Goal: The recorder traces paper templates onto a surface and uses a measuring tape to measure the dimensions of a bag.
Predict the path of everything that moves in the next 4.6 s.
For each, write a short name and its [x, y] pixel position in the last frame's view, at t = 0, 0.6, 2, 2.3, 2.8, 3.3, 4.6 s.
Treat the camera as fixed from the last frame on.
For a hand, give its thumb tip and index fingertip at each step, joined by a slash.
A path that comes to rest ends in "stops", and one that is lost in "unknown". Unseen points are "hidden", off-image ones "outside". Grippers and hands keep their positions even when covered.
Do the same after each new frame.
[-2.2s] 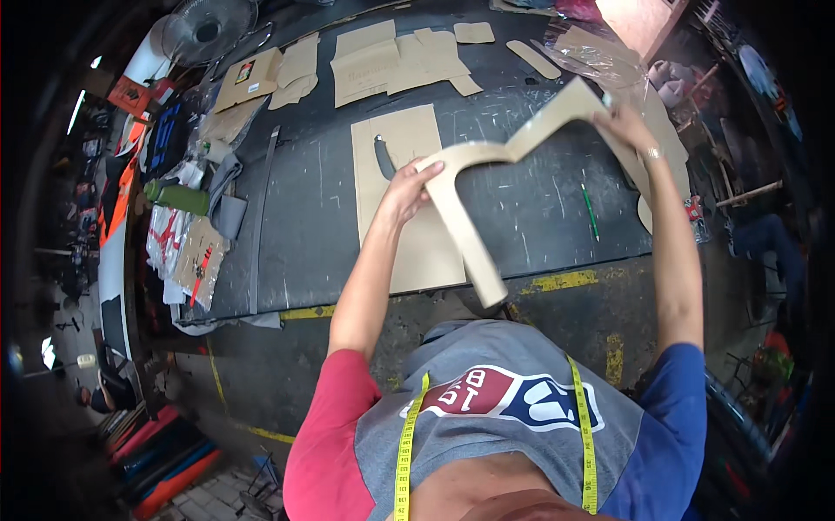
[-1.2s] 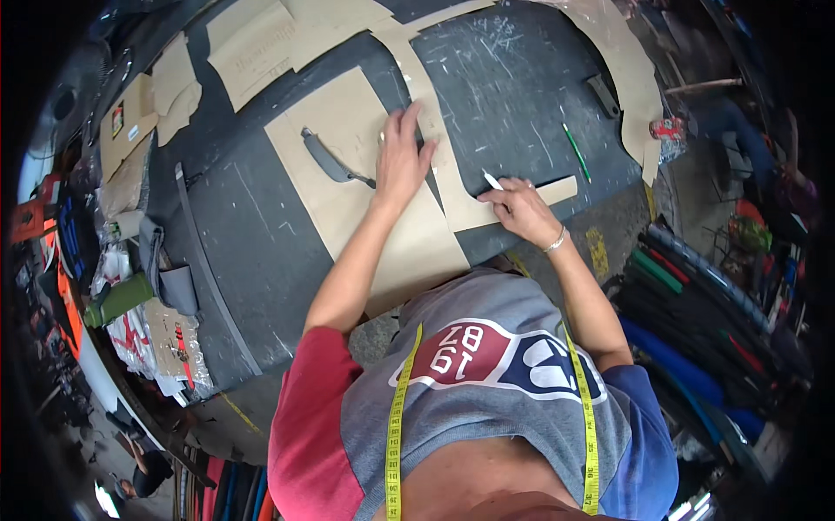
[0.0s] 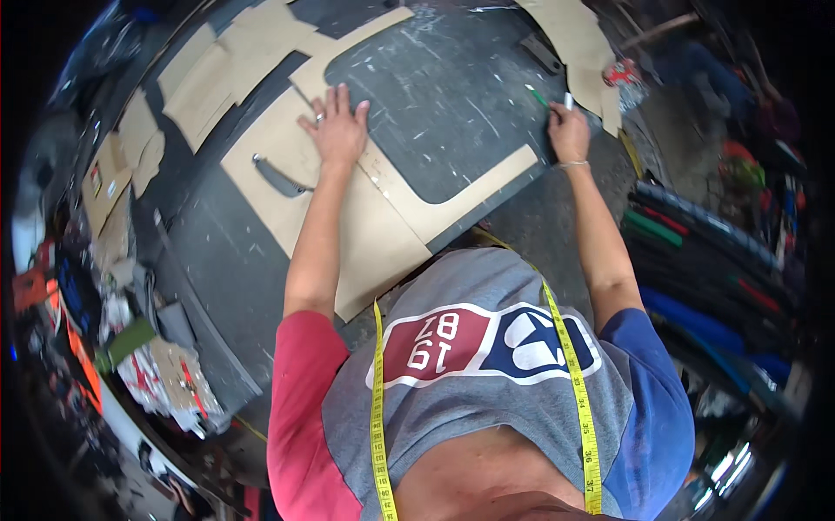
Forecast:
white marker: [568, 102] [546, 98] [438, 187] [440, 187] [441, 184] [445, 177] [438, 192]
green pencil: [540, 99] [560, 119] stops
left hand: [360, 106]/[335, 88] [384, 165]/[363, 142] [399, 170]/[382, 148] [399, 171]/[380, 150] [398, 166]/[363, 144] [409, 173]/[378, 146] [413, 175]/[382, 145]
right hand: [557, 112]/[556, 106] [536, 116]/[532, 110] [456, 210]/[451, 204] [457, 209]/[451, 205] [459, 204]/[445, 202] [456, 200]/[447, 195] [465, 222]/[439, 204]

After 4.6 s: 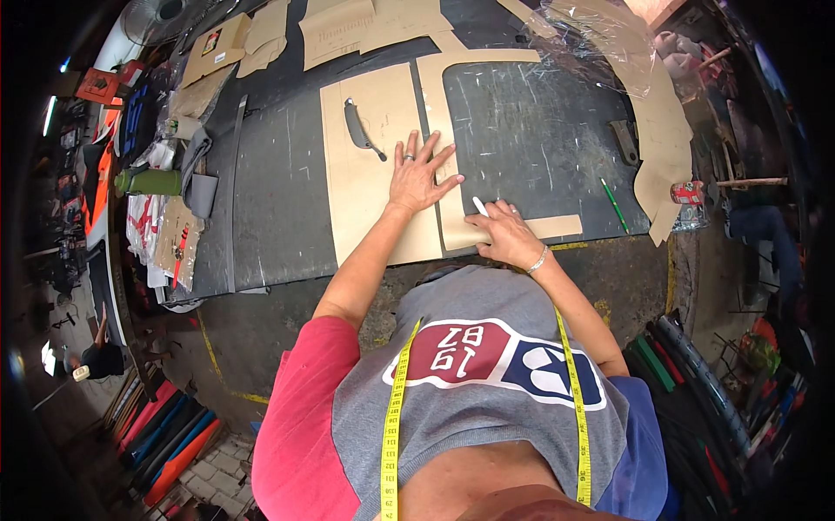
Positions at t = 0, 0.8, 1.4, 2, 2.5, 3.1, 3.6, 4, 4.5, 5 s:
white marker: [480, 207] [484, 204] [482, 205] [485, 205] [481, 204] [490, 207] [502, 187] [456, 220] [416, 258] [396, 244]
left hand: [468, 183]/[457, 146] [459, 136]/[440, 107] [433, 120]/[419, 108] [434, 120]/[428, 105] [435, 120]/[423, 101] [442, 123]/[429, 106] [416, 208]/[416, 201] [383, 276]/[382, 270] [317, 296]/[315, 288] [288, 270]/[298, 262]
right hand: [489, 245]/[476, 218] [479, 233]/[476, 212] [481, 229]/[475, 213] [484, 227]/[475, 214] [480, 229]/[472, 215] [487, 229]/[481, 217] [498, 203]/[486, 192] [455, 225]/[451, 191] [413, 260]/[413, 251] [391, 249]/[398, 241]

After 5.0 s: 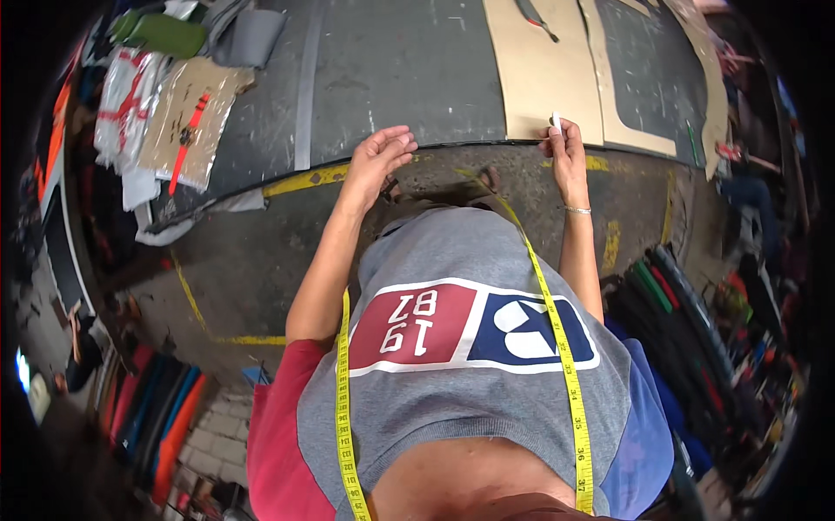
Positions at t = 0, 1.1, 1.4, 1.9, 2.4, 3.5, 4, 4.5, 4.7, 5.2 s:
rectangular brown paper sheet: [545, 59] [545, 59] [545, 59] [543, 46] [471, 35] [314, 87] [329, 93] [325, 53] [323, 63] [320, 65]
curved dark knife: [530, 13] [523, 0] outside [583, 22] [589, 31] stops
white marker: [556, 124] [528, 11] [508, 1] [588, 33] [560, 72] [401, 72] [411, 78] [410, 74] [414, 82] [403, 74]
left hand: [407, 135]/[412, 129] [487, 83]/[473, 79] [488, 81]/[470, 75] [501, 69]/[477, 57] [427, 31]/[424, 6] [273, 56]/[274, 38] [280, 55]/[280, 42] [296, 28]/[286, 25] [285, 15]/[273, 10] [251, 25]/[248, 21]
right hand: [554, 128]/[552, 122] [521, 18]/[531, 12] [508, 12]/[520, 8] [582, 35]/[595, 36] [541, 67]/[553, 81] [383, 93]/[409, 90] [398, 87]/[412, 84] [394, 96]/[415, 93] [396, 101]/[411, 95] [390, 95]/[396, 83]

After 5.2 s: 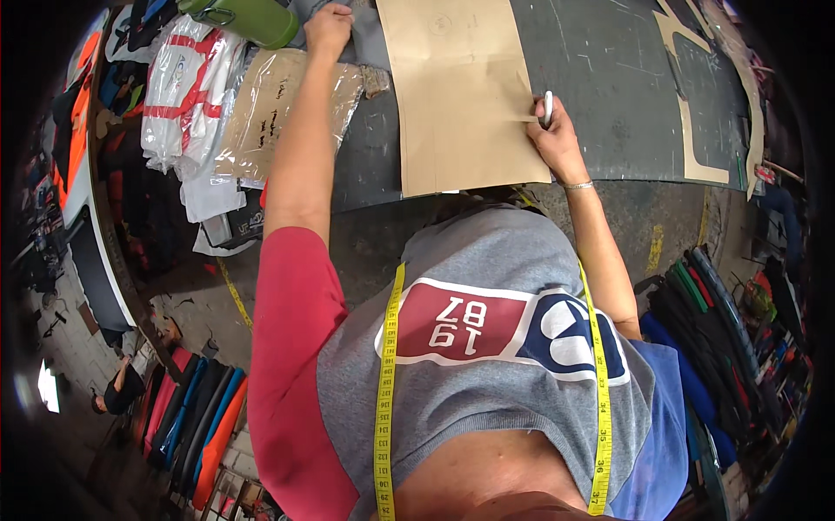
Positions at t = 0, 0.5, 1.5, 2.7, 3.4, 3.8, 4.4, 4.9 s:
rectangular brown paper sheet: [463, 81] [468, 96] [475, 142] [461, 113] [437, 83] [449, 91] [456, 63] [443, 54]
white marker: [548, 107] [543, 109] [551, 133] [544, 114] [472, 120] [463, 144] [561, 166] [612, 181]
long metal ruler: [467, 30] [467, 30] [467, 30] [467, 30] [467, 30] [476, 27] [554, 118] [611, 59]
gray fabric piece: [359, 33] [376, 27] [338, 44] [367, 39] stops
left hand: [351, 17]/[345, 12] [377, 33]/[352, 22] [326, 69]/[323, 48] [440, 183]/[438, 153] [436, 151]/[435, 129] [407, 121]/[405, 111] outside outside
right hand: [533, 125]/[542, 115] [529, 130]/[538, 118] [536, 142]/[551, 125] [519, 124]/[534, 124] [454, 157]/[480, 138] [465, 155]/[484, 130] [552, 189]/[566, 182] [600, 175]/[615, 186]

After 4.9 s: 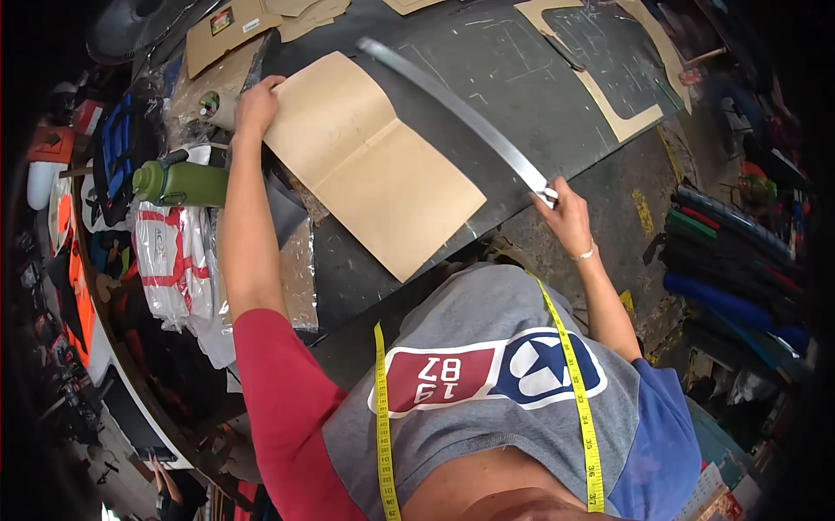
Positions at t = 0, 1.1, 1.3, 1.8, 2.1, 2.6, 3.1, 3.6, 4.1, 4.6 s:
rectangular brown paper sheet: [365, 156] [370, 175] [382, 177] [379, 186] [379, 188] [385, 199] [388, 194] [384, 199] [380, 187] [369, 179]
white marker: [549, 194] [476, 168] [474, 168] [463, 185] [466, 187] [472, 186] [483, 184] [478, 185] [474, 187] [464, 189]
long metal ruler: [463, 111] [381, 153] stops
left hand: [275, 90]/[284, 78] [326, 160]/[292, 147] [321, 145]/[295, 134] [316, 155]/[300, 148] [320, 155]/[299, 148] [317, 159]/[294, 144] [311, 161]/[288, 148] [309, 156]/[299, 148] [309, 154]/[290, 150] [308, 157]/[293, 154]
right hand: [536, 196]/[555, 196] [465, 187]/[485, 183] [465, 192]/[484, 185] [462, 208]/[477, 199] [464, 212]/[480, 202] [466, 212]/[486, 201] [473, 208]/[492, 198] [469, 210]/[491, 199] [464, 213]/[485, 202] [462, 214]/[478, 203]

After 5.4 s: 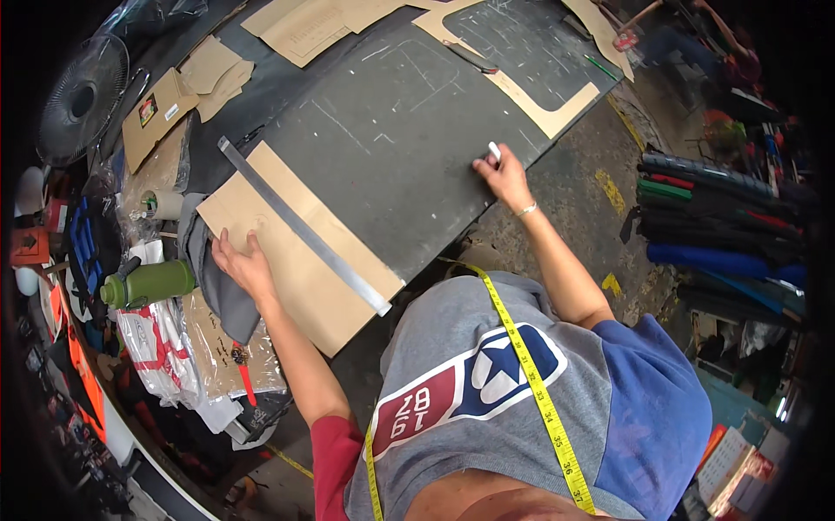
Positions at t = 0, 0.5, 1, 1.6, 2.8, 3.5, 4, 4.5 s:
U-shaped cardboard template: [496, 76] [496, 76] [496, 76] [481, 78] [356, 188] [358, 216] stops
curved dark knife: [471, 57] [465, 57] [465, 52] [474, 46] [516, 57] stops
white marker: [494, 151] [473, 64] [456, 61] [476, 52] [412, 199] [412, 223] [413, 229] [417, 223]
left hand: [254, 232]/[227, 231] [467, 121]/[458, 121] [482, 100]/[475, 102] [468, 80]/[445, 72] [329, 174]/[321, 170] [326, 183]/[318, 174] [344, 193]/[332, 172] [357, 190]/[345, 176]
right hand: [480, 163]/[497, 164] [474, 84]/[483, 69] [468, 80]/[472, 66] [475, 69]/[479, 62] [424, 215]/[423, 196] [424, 233]/[425, 222] [419, 240]/[424, 229] [423, 233]/[430, 223]

